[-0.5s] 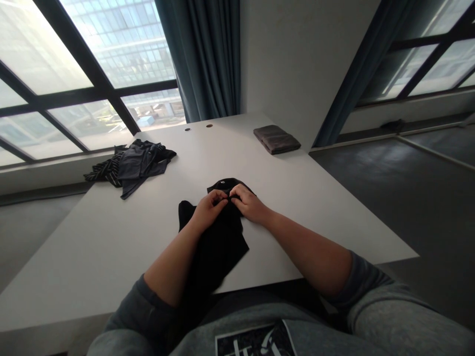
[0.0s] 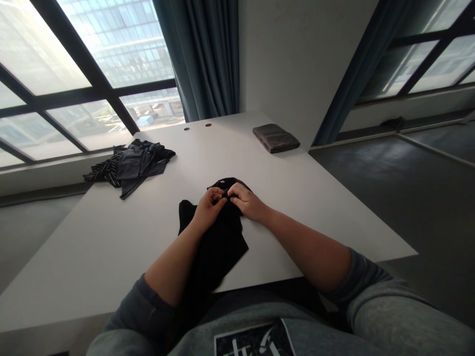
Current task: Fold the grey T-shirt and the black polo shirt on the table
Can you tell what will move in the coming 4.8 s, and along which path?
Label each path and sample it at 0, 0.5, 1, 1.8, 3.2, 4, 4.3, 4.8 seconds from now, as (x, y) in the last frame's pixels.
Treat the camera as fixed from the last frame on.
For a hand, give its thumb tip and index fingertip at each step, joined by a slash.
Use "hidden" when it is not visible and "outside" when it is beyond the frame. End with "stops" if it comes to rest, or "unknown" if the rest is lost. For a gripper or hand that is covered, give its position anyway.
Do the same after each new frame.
left hand: (226, 199)/(224, 194) (228, 203)/(225, 196) (225, 202)/(225, 195) (231, 201)/(233, 198) (228, 211)/(233, 207) (229, 205)/(228, 205) stops
right hand: (232, 198)/(229, 198) (230, 200)/(230, 198) (239, 195)/(235, 191) (235, 199)/(231, 199) (234, 203)/(231, 203) stops

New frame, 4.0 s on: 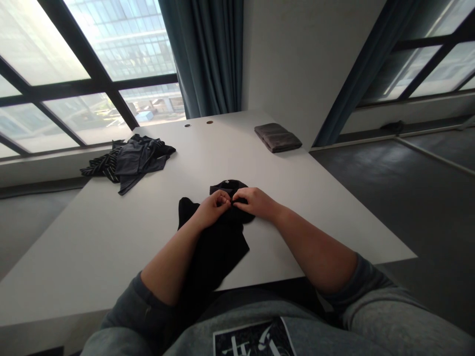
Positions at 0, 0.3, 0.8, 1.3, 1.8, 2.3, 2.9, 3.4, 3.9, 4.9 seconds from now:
left hand: (230, 203)/(229, 203) (230, 201)/(230, 204) (228, 204)/(228, 205) (228, 202)/(227, 202) (228, 200)/(226, 200) (227, 202)/(226, 202) (232, 204)/(228, 202) (232, 205)/(231, 201) (230, 204)/(228, 192) (227, 198)/(230, 199)
right hand: (236, 204)/(232, 203) (235, 202)/(232, 201) (234, 202)/(230, 201) (234, 202)/(229, 201) (233, 199)/(231, 200) (235, 205)/(231, 202) (234, 200)/(231, 202) (234, 198)/(234, 193) (241, 194)/(238, 190) (236, 200)/(230, 201)

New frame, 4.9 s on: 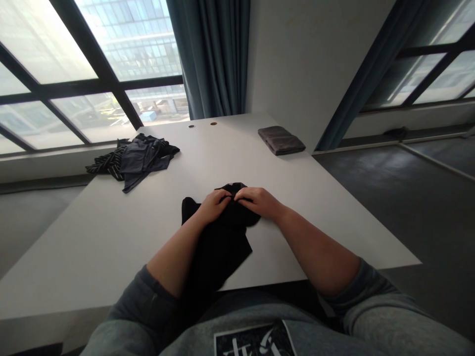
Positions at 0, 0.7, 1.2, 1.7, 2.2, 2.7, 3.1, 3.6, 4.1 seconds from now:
left hand: (231, 199)/(233, 200) (236, 203)/(237, 201) (235, 205)/(235, 205) (235, 206)/(235, 206) (235, 203)/(237, 202) (237, 203)/(238, 202) (238, 204)/(238, 201) (232, 198)/(232, 196) (215, 201)/(223, 197)
right hand: (239, 201)/(233, 202) (236, 200)/(232, 202) (237, 202)/(235, 206) (236, 201)/(235, 204) (236, 197)/(236, 198) (236, 196)/(237, 195) (235, 197)/(236, 196) (242, 196)/(236, 189) (247, 202)/(241, 201)

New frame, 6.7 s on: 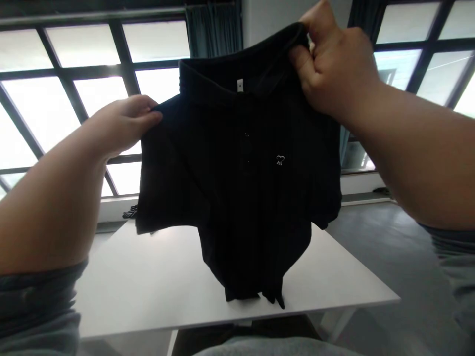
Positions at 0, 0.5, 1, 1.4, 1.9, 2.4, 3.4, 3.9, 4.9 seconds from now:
black polo shirt: (243, 183) (240, 172) (229, 241) (233, 263) (234, 260) (233, 258) (234, 256) (232, 254) (232, 260)

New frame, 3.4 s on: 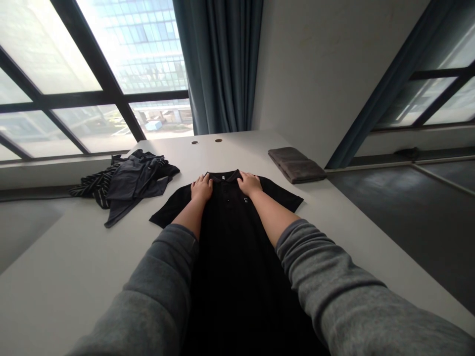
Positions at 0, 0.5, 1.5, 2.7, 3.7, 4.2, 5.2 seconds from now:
black polo shirt: (234, 249) (232, 246) (232, 257) (232, 253) (231, 262) stops
left hand: (211, 179)/(210, 175) (209, 178)/(206, 173) (210, 190)/(218, 187) (213, 187)/(211, 179) (175, 209)/(176, 198) outside outside
right hand: (238, 178)/(239, 171) (240, 177)/(238, 175) (238, 187)/(235, 185) (230, 186)/(231, 178) (270, 197)/(269, 187) (314, 354)/(291, 330) outside

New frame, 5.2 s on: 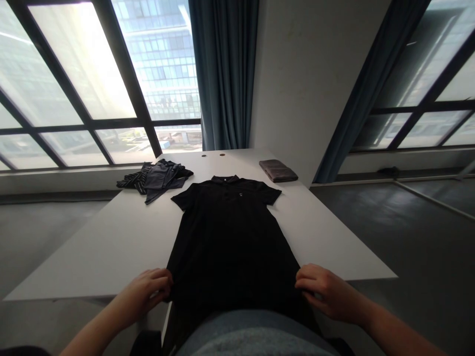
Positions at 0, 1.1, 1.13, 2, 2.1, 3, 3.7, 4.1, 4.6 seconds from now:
left hand: (168, 290)/(167, 298) (215, 191)/(212, 187) (215, 190)/(212, 186) (215, 184)/(211, 180) (215, 184)/(211, 180) (185, 195)/(176, 190) (184, 196)/(178, 187) stops
right hand: (305, 288)/(298, 292) (241, 191)/(242, 184) (241, 191)/(242, 184) (242, 184)/(243, 179) (243, 183)/(243, 178) (270, 191)/(273, 188) (272, 190)/(274, 187) (270, 189)/(270, 184) (268, 191)/(269, 185)

